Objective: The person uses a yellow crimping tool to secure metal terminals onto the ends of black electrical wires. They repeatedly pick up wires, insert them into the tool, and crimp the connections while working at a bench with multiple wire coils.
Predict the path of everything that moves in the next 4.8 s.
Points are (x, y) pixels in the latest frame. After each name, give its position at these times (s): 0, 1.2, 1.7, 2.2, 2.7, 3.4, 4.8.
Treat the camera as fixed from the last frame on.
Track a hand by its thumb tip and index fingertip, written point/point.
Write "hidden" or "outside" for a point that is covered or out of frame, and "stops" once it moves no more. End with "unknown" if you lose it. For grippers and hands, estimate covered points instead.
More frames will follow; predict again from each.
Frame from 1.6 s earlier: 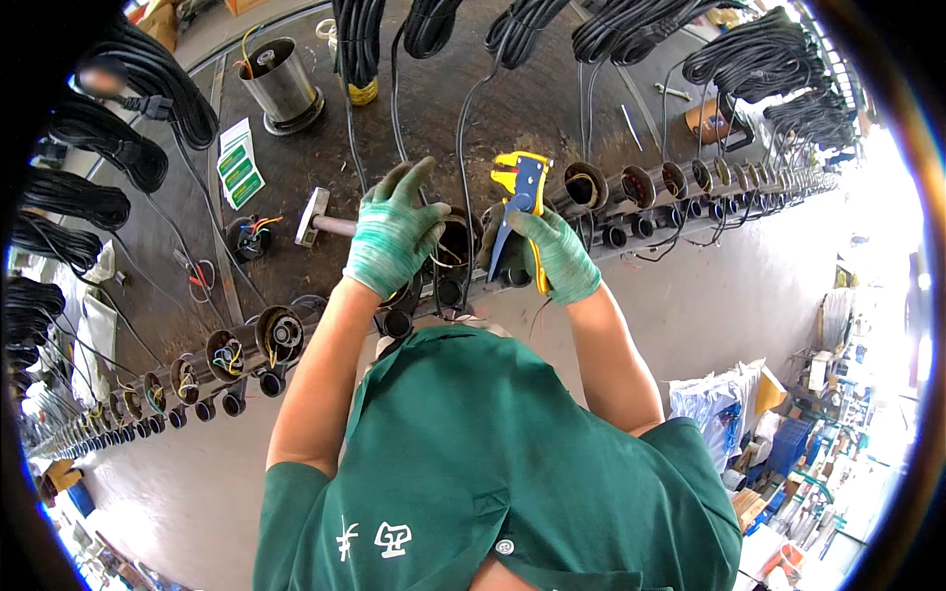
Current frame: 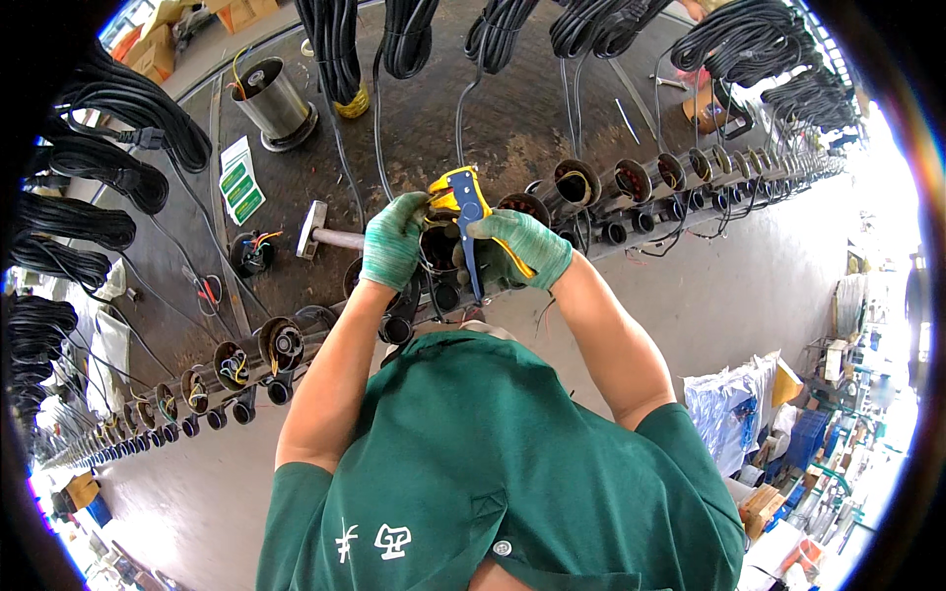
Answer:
yellow and blue wire stripping tool: (469, 204) (602, 220) (597, 228) (584, 236) (550, 271) (535, 274) (535, 283)
yellow and black motor lead wires: (430, 219) (448, 234) stops
left hand: (418, 212)/(424, 198) (441, 206)/(446, 182) (487, 220)/(489, 208) (493, 245)/(497, 225) (501, 242)/(502, 233) (502, 248)/(507, 239) (494, 256)/(506, 247)
right hand: (471, 229)/(457, 233) (583, 235)/(573, 223) (588, 247)/(572, 241) (577, 259)/(563, 252) (538, 291)/(522, 279) (516, 293)/(506, 285) (527, 291)/(507, 302)

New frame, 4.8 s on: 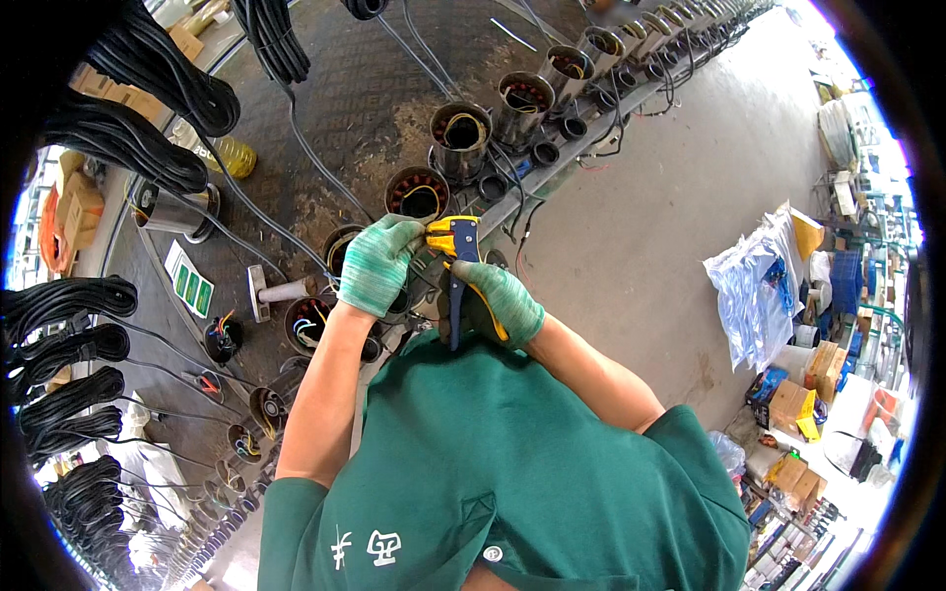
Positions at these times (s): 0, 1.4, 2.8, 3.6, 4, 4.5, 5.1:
yellow and blue wire stripping tool: (464, 250) (502, 218) (479, 175) (517, 197) (496, 217) stops
yellow, green and black motor lead wires: (423, 211) (444, 192) (452, 199) (460, 203) stops
left hand: (414, 241)/(421, 227) (441, 208)/(443, 192) (439, 221)/(445, 201) stops
right hand: (458, 263)/(445, 281) (484, 237)/(473, 237) (460, 208)/(461, 169) (496, 216)/(489, 209) (487, 237)/(476, 244) (490, 228)/(478, 246) (500, 226)/(478, 249)

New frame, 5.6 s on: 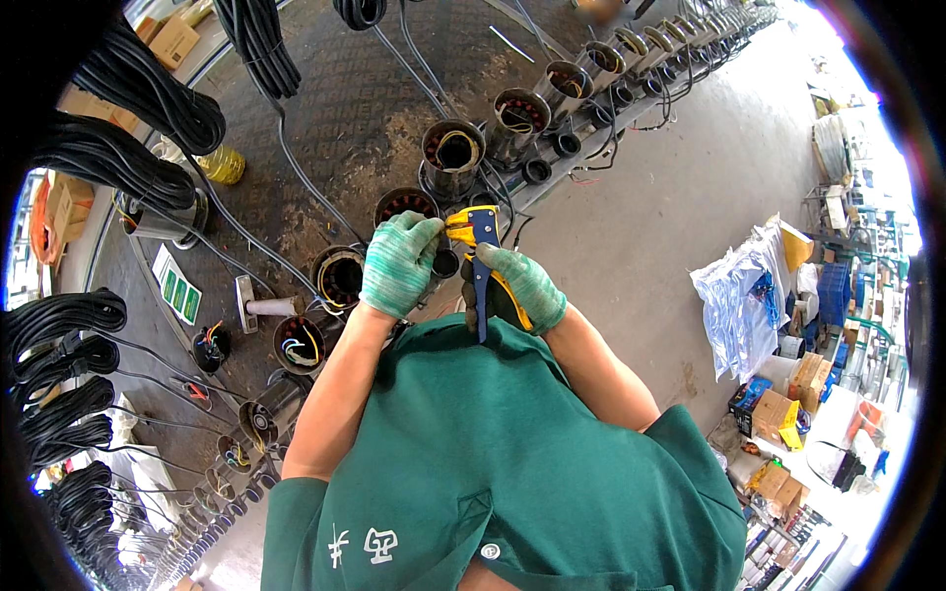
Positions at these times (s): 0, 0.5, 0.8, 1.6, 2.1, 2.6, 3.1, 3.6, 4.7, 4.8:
yellow and blue wire stripping tool: (482, 238) (500, 239) (488, 239) (485, 239) (505, 236) (509, 231) (507, 231) (509, 229) (493, 236) (486, 239)
yellow, green and black motor lead wires: (446, 225) (450, 222) (448, 227) (448, 228) (447, 227) (418, 217) stops
left hand: (432, 240)/(438, 224) (431, 236)/(436, 223) (435, 239)/(438, 226) (438, 242)/(442, 229) (435, 235)/(438, 224) (383, 210)/(396, 193) (381, 221)/(396, 209) (375, 226)/(385, 225) (386, 233)/(388, 219) (386, 243)/(391, 228)
right hand: (484, 246)/(467, 273) (494, 254)/(470, 261) (489, 259)/(462, 263) (485, 251)/(468, 274) (503, 248)/(478, 255) (499, 247)/(484, 248) (495, 248)/(477, 256) (499, 246)/(482, 248) (481, 263)/(466, 258) (474, 270)/(459, 262)

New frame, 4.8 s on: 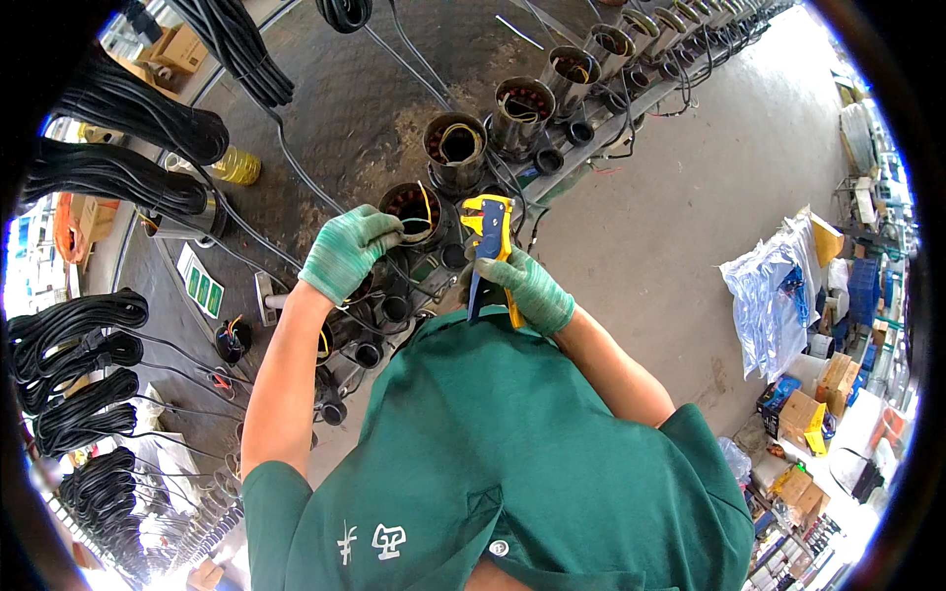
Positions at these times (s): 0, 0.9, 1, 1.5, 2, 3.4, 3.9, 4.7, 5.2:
yellow and blue wire stripping tool: (491, 232) (456, 265) (455, 265) (494, 265) (529, 217) (550, 171) (556, 183) (543, 123) (540, 119)
black power cable end: (398, 236) (415, 247) (415, 248) (423, 245) hidden hidden hidden hidden hidden
yellow, white and black motor lead wires: (457, 142) (457, 142) (457, 142) (457, 142) (457, 142) (461, 146) (487, 144) stops
left hand: (392, 238)/(396, 223) (410, 257)/(416, 239) (409, 258)/(415, 241) (410, 255)/(414, 240) (421, 165)/(423, 147) (450, 154)/(455, 138) (470, 145)/(482, 133) (477, 155)/(494, 134) (472, 153)/(484, 137)
right hand: (477, 264)/(466, 256) (443, 287)/(429, 285) (445, 286)/(427, 289) (483, 281)/(464, 284) (514, 241)/(500, 239) (542, 191)/(527, 193) (538, 208)/(531, 200) (509, 151)/(515, 138) (511, 145)/(514, 131)

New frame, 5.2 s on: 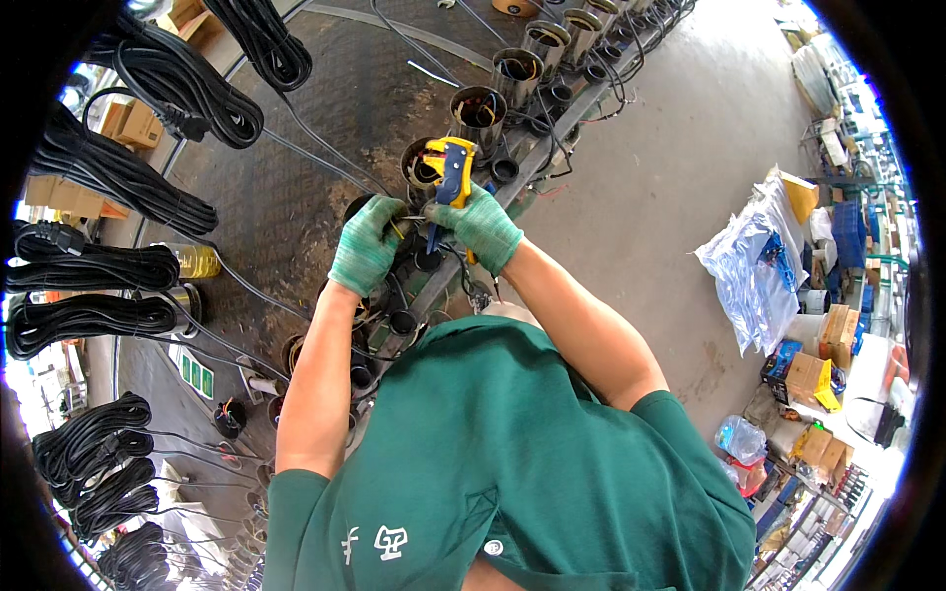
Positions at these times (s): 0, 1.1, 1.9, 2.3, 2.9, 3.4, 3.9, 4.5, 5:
yellow and blue wire stripping tool: (452, 176) (449, 225) (453, 225) (452, 215) (447, 213) (480, 210) (436, 191) (457, 216) (451, 217)
yellow, white and black motor lead wires: (404, 223) (393, 210) (397, 214) (397, 211) (401, 216) (404, 214) (415, 215) (415, 206) (409, 211)
right hand: (428, 212)/(430, 194) (435, 246)/(426, 242) (442, 242)/(432, 251) (445, 237)/(433, 242) (440, 237)/(436, 243) (452, 241)/(450, 227) (423, 220)/(424, 196) (442, 240)/(436, 238) (435, 247)/(431, 245)

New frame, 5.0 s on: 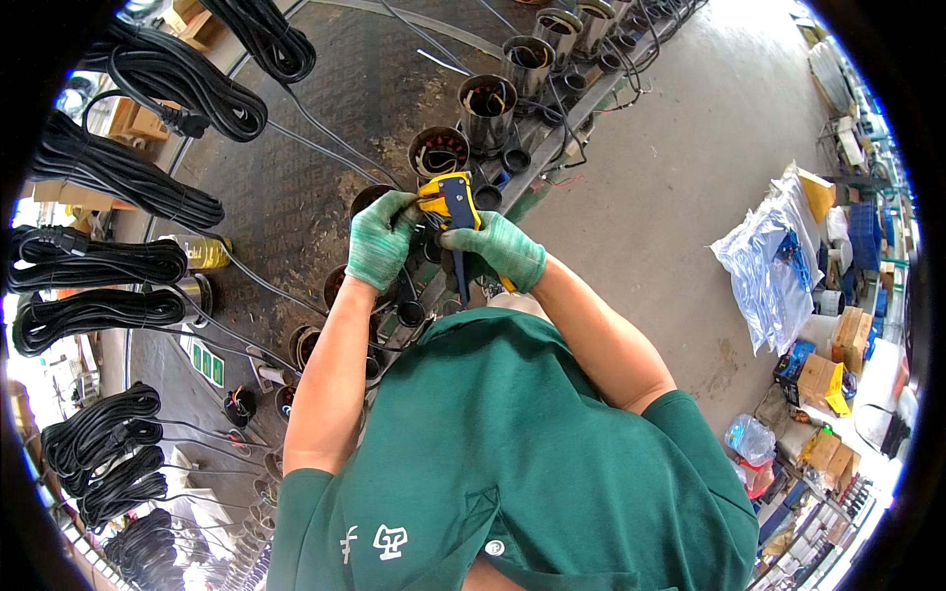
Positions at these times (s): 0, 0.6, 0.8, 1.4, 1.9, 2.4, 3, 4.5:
yellow and blue wire stripping tool: (458, 208) (460, 205) (482, 218) (541, 240) (536, 184) (539, 159) (481, 137) (513, 179)
yellow, white and black motor lead wires: (415, 202) (417, 199) (421, 199) (396, 205) (376, 212) stops
yellow, white and black motor lead wires: (438, 155) (438, 155) (438, 155) (438, 155) (438, 157) (443, 166) (463, 158) (467, 168)
left hand: (416, 209)/(417, 201) (412, 208)/(415, 200) (415, 207)/(417, 201) (434, 184)/(435, 164) (455, 191)/(435, 176) (457, 194)/(441, 185) (457, 186)/(460, 167) (476, 180)/(469, 174)
right hand: (441, 239)/(438, 237) (450, 231)/(443, 236) (469, 238)/(457, 239) (526, 257)/(517, 252) (526, 205)/(515, 208) (538, 179)/(528, 184) (470, 170)/(465, 147) (503, 198)/(491, 202)

